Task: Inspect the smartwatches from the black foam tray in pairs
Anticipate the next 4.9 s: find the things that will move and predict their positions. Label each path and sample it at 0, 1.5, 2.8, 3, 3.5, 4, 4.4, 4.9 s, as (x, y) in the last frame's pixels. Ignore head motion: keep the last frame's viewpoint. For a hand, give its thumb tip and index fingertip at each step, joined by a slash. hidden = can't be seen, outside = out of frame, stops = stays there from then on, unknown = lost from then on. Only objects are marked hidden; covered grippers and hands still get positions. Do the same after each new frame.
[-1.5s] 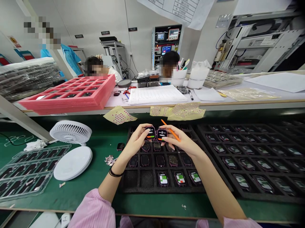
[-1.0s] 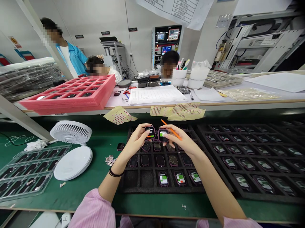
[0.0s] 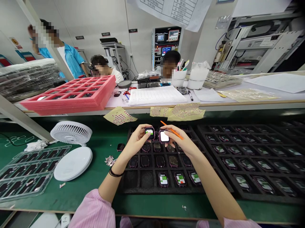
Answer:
left hand: (152, 132)/(152, 127) (152, 131)/(152, 127) (152, 131)/(151, 128) (153, 136)/(150, 126) (148, 127)/(147, 128) (152, 134)/(150, 122) stops
right hand: (164, 132)/(160, 129) (160, 136)/(160, 132) (162, 134)/(160, 130) (164, 130)/(160, 130) (160, 140)/(157, 131) (164, 130)/(161, 130) (162, 139)/(159, 128) (166, 129)/(165, 130)

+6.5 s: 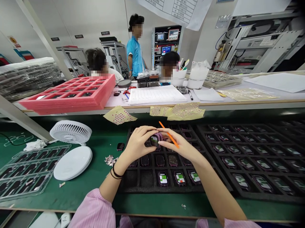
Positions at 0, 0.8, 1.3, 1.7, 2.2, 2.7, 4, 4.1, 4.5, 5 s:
orange stick tool: (169, 134) (171, 141) (191, 128) (196, 145) (199, 148) (198, 149) (173, 136) (175, 136) (192, 141) (213, 148)
purple smartwatch body: (154, 141) (155, 144) (155, 141) (156, 141) (157, 141) (158, 142) (157, 141) (155, 139) (155, 138) (186, 156)
purple smartwatch body: (160, 138) (161, 143) (159, 140) (160, 140) (161, 141) (162, 141) (163, 140) (163, 138) (174, 144) (205, 155)
left hand: (154, 144)/(160, 133) (160, 150)/(165, 136) (157, 145)/(159, 132) (157, 146)/(159, 132) (157, 147)/(160, 132) (157, 148)/(161, 133) (165, 149)/(160, 133) (163, 148)/(157, 131) (164, 146)/(155, 128) (185, 161)/(189, 150)
right hand: (159, 143)/(155, 130) (159, 149)/(153, 135) (197, 122)/(175, 123) (197, 135)/(178, 148) (197, 137)/(179, 149) (196, 139)/(178, 152) (164, 136)/(173, 141) (165, 136)/(176, 141) (178, 143)/(191, 148) (200, 149)/(210, 154)

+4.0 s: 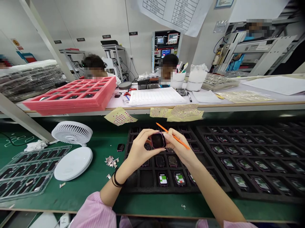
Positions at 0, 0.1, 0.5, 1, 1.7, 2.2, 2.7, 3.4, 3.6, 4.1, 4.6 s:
orange stick tool: (173, 136) (174, 135) (191, 141) (212, 149) (193, 172) (186, 174) (182, 174) (183, 151) (177, 145) (172, 144) (172, 145)
purple smartwatch body: (158, 141) (155, 138) (156, 137) (186, 156) (131, 177) (130, 178) (130, 178) hidden hidden hidden hidden
purple smartwatch body: (163, 139) (163, 138) (173, 143) (204, 155) (203, 160) stops
purple smartwatch body: (163, 179) (163, 179) (163, 179) (163, 179) (163, 179) (163, 179) (164, 180) (160, 156) (156, 149) (153, 149) (154, 150)
purple smartwatch body: (180, 179) (180, 179) (180, 179) (180, 179) (180, 179) (178, 178) (178, 178) (173, 154) (169, 148) (163, 146) (163, 147)
left hand: (165, 148)/(161, 133) (164, 147)/(157, 131) (164, 145)/(155, 128) (184, 161)/(189, 151) (128, 185)/(136, 172) (159, 177)/(159, 173) (163, 172)/(163, 176) (161, 150)/(162, 150) (160, 150)/(159, 144) (154, 147)/(155, 142) (154, 146)/(156, 143)
right hand: (164, 136)/(173, 141) (165, 136)/(175, 141) (177, 143)/(190, 148) (200, 150)/(209, 154) (184, 172)/(186, 177) (178, 173)/(177, 171) (176, 171)/(174, 174) (174, 156)/(173, 148) (169, 146)/(168, 143) (165, 147)/(164, 142) (164, 147)/(164, 143)

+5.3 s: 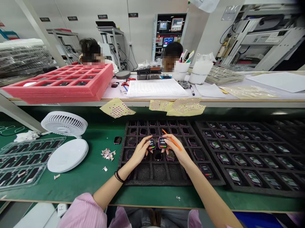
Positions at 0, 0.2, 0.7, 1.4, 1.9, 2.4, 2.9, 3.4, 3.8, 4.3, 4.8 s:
left hand: (151, 141)/(152, 136) (156, 149)/(152, 137) (154, 145)/(152, 135) (153, 144)/(152, 137) (153, 143)/(153, 139) (153, 143)/(154, 139) (153, 143)/(153, 137) (152, 141)/(152, 140) (152, 142)/(152, 138) (150, 140)/(152, 139) (154, 145)/(151, 135)
right hand: (165, 140)/(163, 138) (165, 140)/(163, 138) (162, 144)/(163, 136) (163, 142)/(164, 137) (163, 142)/(163, 138) (163, 141)/(163, 140) (161, 145)/(163, 138) (165, 140)/(163, 139) (163, 142)/(163, 138) (163, 141)/(163, 139) (162, 145)/(162, 137)

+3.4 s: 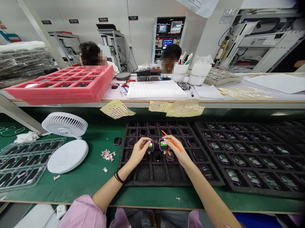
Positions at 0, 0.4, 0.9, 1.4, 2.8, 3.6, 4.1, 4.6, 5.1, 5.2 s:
right hand: (164, 140)/(163, 140) (163, 143)/(162, 139) (163, 142)/(162, 139) (161, 146)/(162, 137) (162, 142)/(163, 143) (162, 142)/(163, 143) (162, 142)/(163, 143) (160, 147)/(161, 142) (160, 145)/(160, 141) (160, 145)/(160, 142)

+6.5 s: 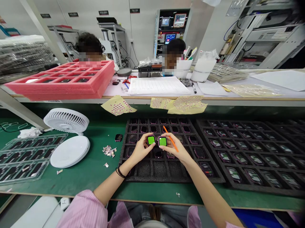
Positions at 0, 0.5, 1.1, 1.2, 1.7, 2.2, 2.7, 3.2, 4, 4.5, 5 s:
left hand: (155, 144)/(153, 134) (155, 144)/(153, 134) (152, 140)/(153, 134) (151, 139)/(153, 135) (152, 141)/(153, 134) (156, 146)/(153, 134) (156, 147)/(153, 136) (153, 139)/(154, 136) stops
right hand: (160, 147)/(162, 138) (163, 139)/(164, 138) (166, 136)/(167, 139) stops

